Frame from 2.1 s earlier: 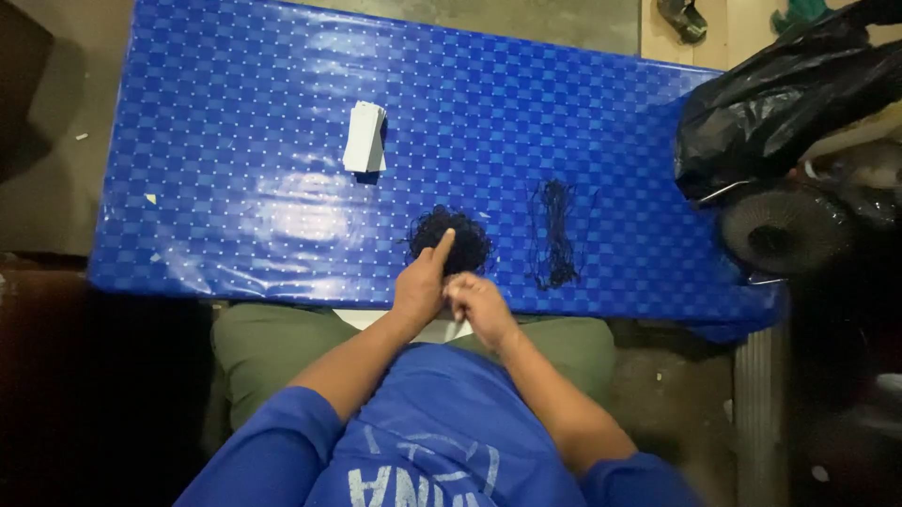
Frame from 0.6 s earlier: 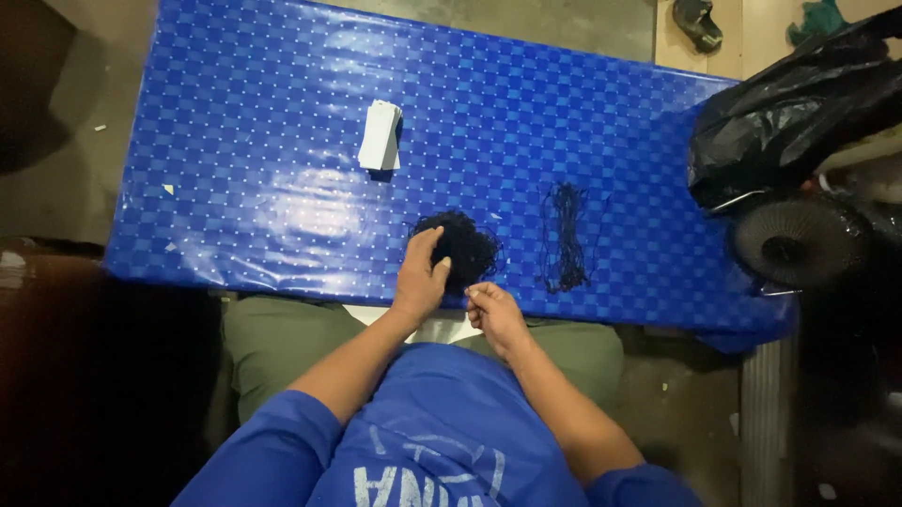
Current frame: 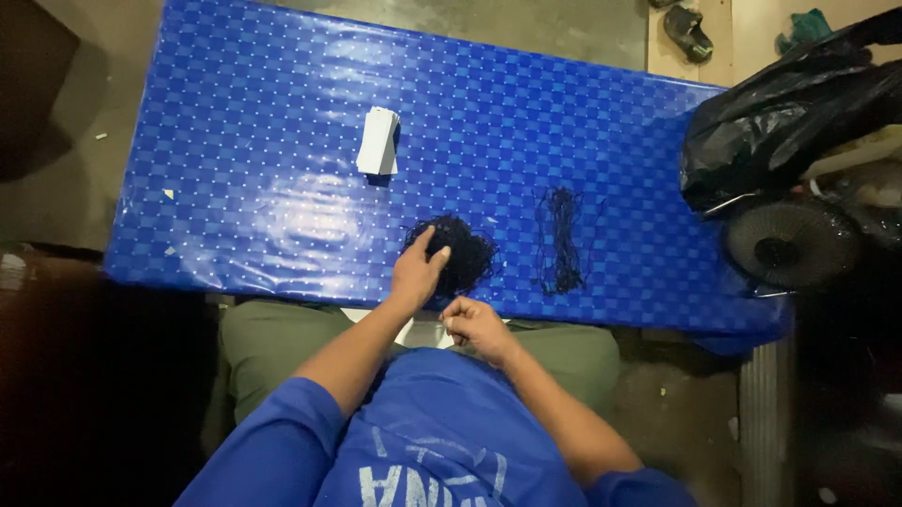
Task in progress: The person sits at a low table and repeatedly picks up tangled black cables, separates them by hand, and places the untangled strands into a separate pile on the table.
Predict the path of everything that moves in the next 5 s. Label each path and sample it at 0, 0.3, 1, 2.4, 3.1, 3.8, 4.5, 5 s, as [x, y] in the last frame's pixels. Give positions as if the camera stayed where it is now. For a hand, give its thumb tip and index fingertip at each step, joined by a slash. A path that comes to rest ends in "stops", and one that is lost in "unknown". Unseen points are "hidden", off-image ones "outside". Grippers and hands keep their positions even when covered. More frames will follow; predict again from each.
thin black cable strand: [447, 310] [445, 313] [452, 306] [452, 325] [451, 323] [449, 327] [477, 297] [565, 255]
left hand: [446, 249]/[431, 230] [451, 259]/[442, 253] [452, 252]/[450, 251] [445, 248]/[442, 252] [444, 251]/[443, 250] [434, 239]/[442, 249] [444, 249]/[444, 256] [444, 278]/[432, 265]
right hand: [446, 323]/[443, 318] [445, 326]/[441, 319] [452, 313]/[450, 306] [458, 349]/[451, 342] [458, 347]/[449, 340] [455, 351]/[446, 345] [485, 305]/[475, 294] [573, 246]/[574, 237]

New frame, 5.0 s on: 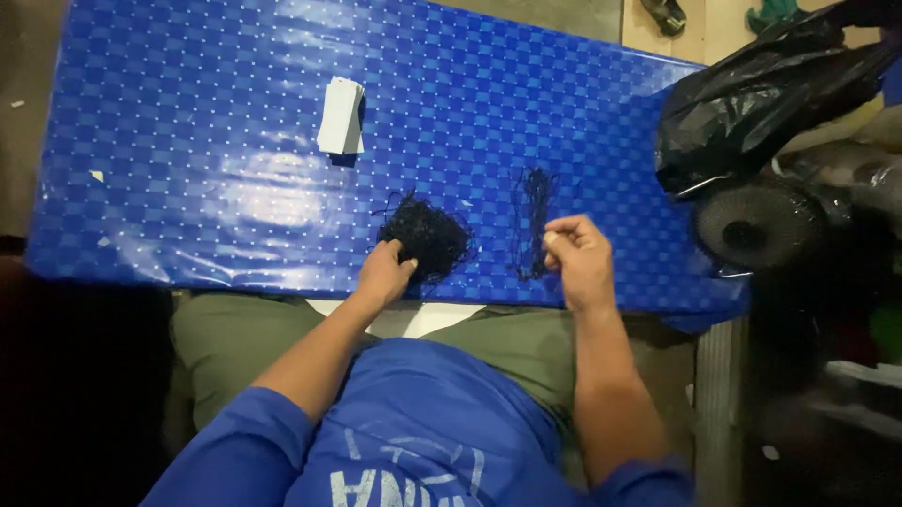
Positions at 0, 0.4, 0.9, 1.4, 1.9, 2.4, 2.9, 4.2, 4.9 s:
thin black cable strand: [540, 244] [573, 226] [577, 215] [597, 210] [565, 235] [565, 236] [592, 210] [563, 243] [550, 236]
left hand: [414, 267]/[402, 252] [421, 277]/[404, 262] [423, 280]/[407, 261] [423, 284]/[408, 262] [422, 284]/[406, 260] [422, 286]/[404, 260] [420, 287]/[404, 261] [419, 286]/[404, 260] [395, 257]/[388, 242]
right hand: [548, 235]/[549, 226] [579, 213]/[578, 203] [580, 200]/[584, 191] [604, 190]/[612, 182] [568, 267]/[575, 262] [563, 277]/[567, 274] [604, 196]/[612, 192] [564, 291]/[571, 283] [535, 277]/[536, 271]

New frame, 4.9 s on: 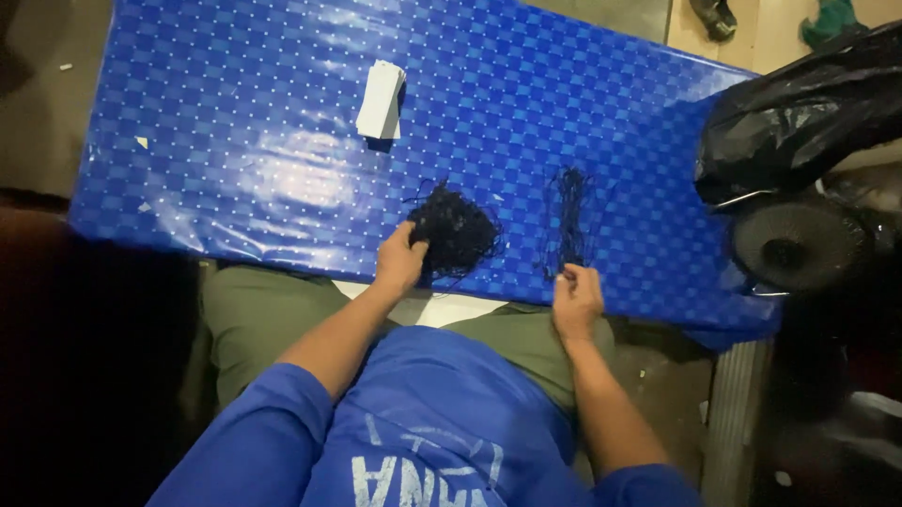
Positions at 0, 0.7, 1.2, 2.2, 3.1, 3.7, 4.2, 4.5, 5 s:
left hand: [425, 244]/[418, 229] [431, 269]/[438, 221] [417, 229]/[413, 225] [430, 243]/[423, 245] [450, 250]/[451, 255] [447, 238]/[448, 224] [446, 236]/[448, 225] [454, 250]/[452, 241] [465, 233]/[469, 223]
right hand: [564, 277]/[566, 270] [472, 285]/[475, 258] [468, 283]/[474, 256] [468, 284]/[472, 260] [450, 255]/[452, 250] [482, 254]/[481, 244] [480, 263]/[493, 242] [452, 259]/[454, 243] [473, 252]/[478, 242]

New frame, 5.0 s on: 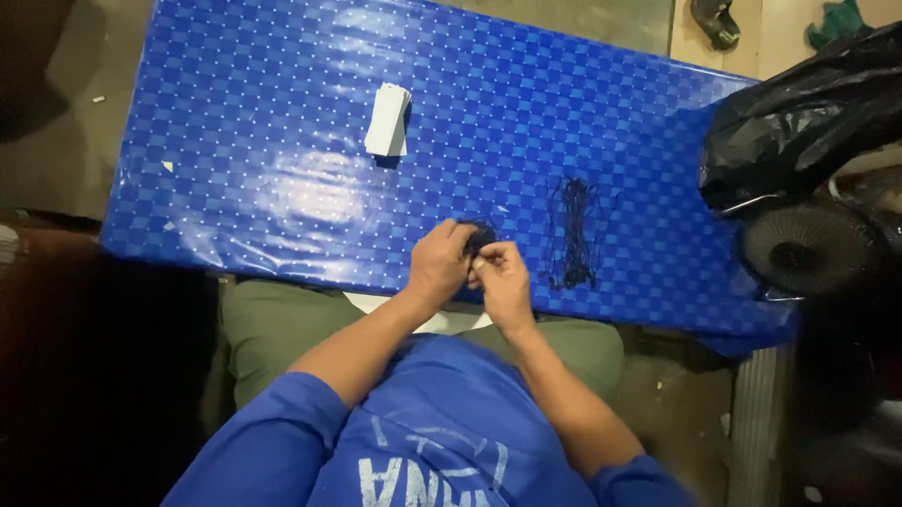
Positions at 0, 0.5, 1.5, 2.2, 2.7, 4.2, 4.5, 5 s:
thin black cable strand: hidden [467, 287] [473, 280] [493, 265] [485, 278] [474, 289] stops
left hand: [470, 244]/[473, 234] [455, 265]/[462, 222] [445, 251]/[442, 239] [447, 251]/[447, 236] [450, 243]/[434, 216] [452, 231]/[449, 242] [458, 231]/[454, 231] [449, 239]/[446, 240]
right hand: [478, 263]/[483, 253] [470, 292]/[464, 284] [477, 285]/[472, 280] [502, 276]/[496, 267] [486, 290]/[482, 277] [482, 303]/[470, 292] [486, 308]/[482, 304] [487, 302]/[473, 293]

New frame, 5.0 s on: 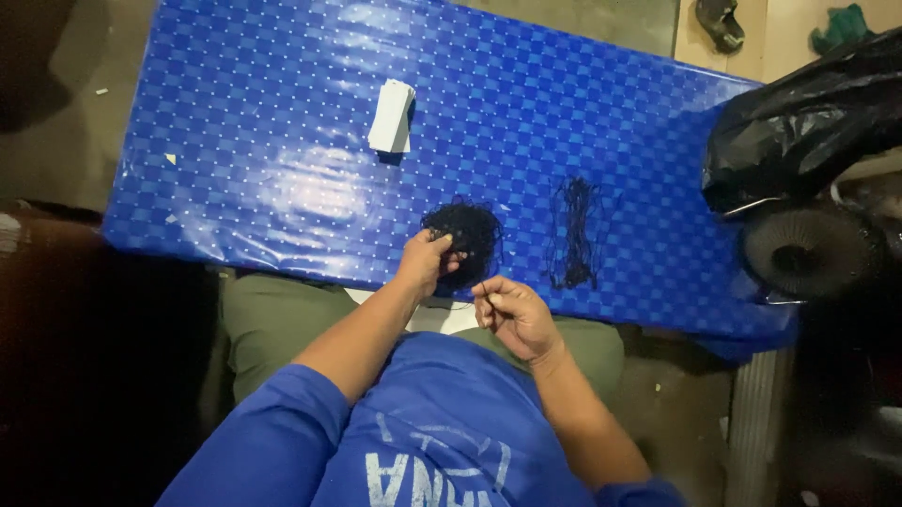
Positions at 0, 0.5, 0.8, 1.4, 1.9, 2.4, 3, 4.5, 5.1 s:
thin black cable strand: [483, 286] [487, 288] [492, 283] [491, 282] [494, 278] [496, 277] [497, 274] [486, 295] [501, 287]
left hand: [452, 235]/[450, 237] [467, 235]/[463, 231] [453, 241]/[450, 236] [454, 238]/[448, 235] [451, 235]/[450, 235] [439, 216]/[456, 229] [425, 211]/[455, 233] [429, 212]/[450, 235] [460, 240]/[440, 226]
right hand: [490, 299]/[476, 289] [496, 305]/[496, 304] [497, 296]/[486, 286] [497, 297]/[486, 286] [498, 294]/[487, 283] [503, 295]/[492, 283] [502, 296]/[493, 282] [500, 309]/[498, 307] [511, 281]/[500, 263]

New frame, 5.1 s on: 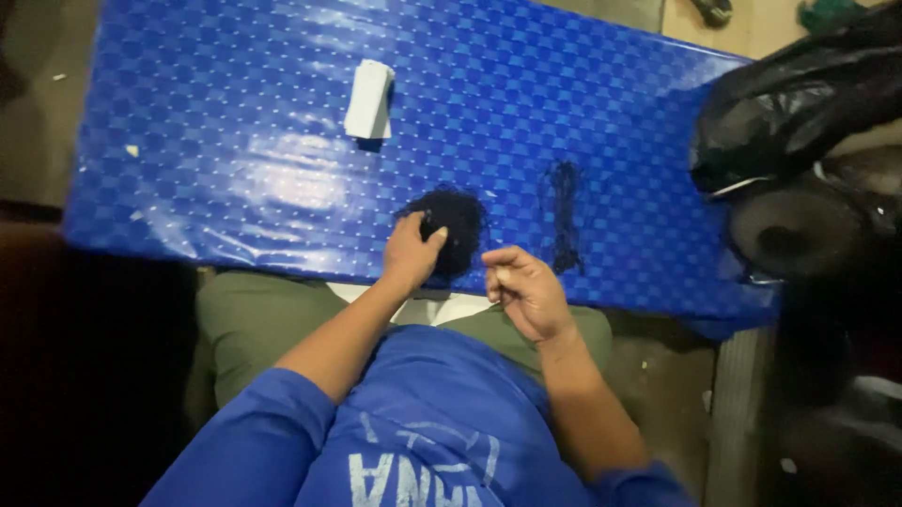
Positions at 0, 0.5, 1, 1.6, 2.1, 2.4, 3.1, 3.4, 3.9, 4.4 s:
thin black cable strand: [488, 280] [495, 265] [501, 258] [512, 271] [515, 277] [554, 275] [594, 180] [549, 218] [533, 225] [535, 227]
left hand: [445, 230]/[425, 216] [496, 261]/[499, 247] [450, 242]/[448, 246] [457, 251]/[448, 267] [457, 258]/[450, 263] [456, 250]/[453, 236] [439, 294]/[447, 247] stops
right hand: [498, 275]/[487, 256] [502, 256]/[498, 247] [549, 267]/[549, 258] [564, 290]/[566, 281] [569, 292]/[569, 285] [559, 280]/[557, 270] [600, 155]/[603, 151] [549, 217]/[555, 216] [530, 265]/[536, 266] [541, 272]/[541, 266]

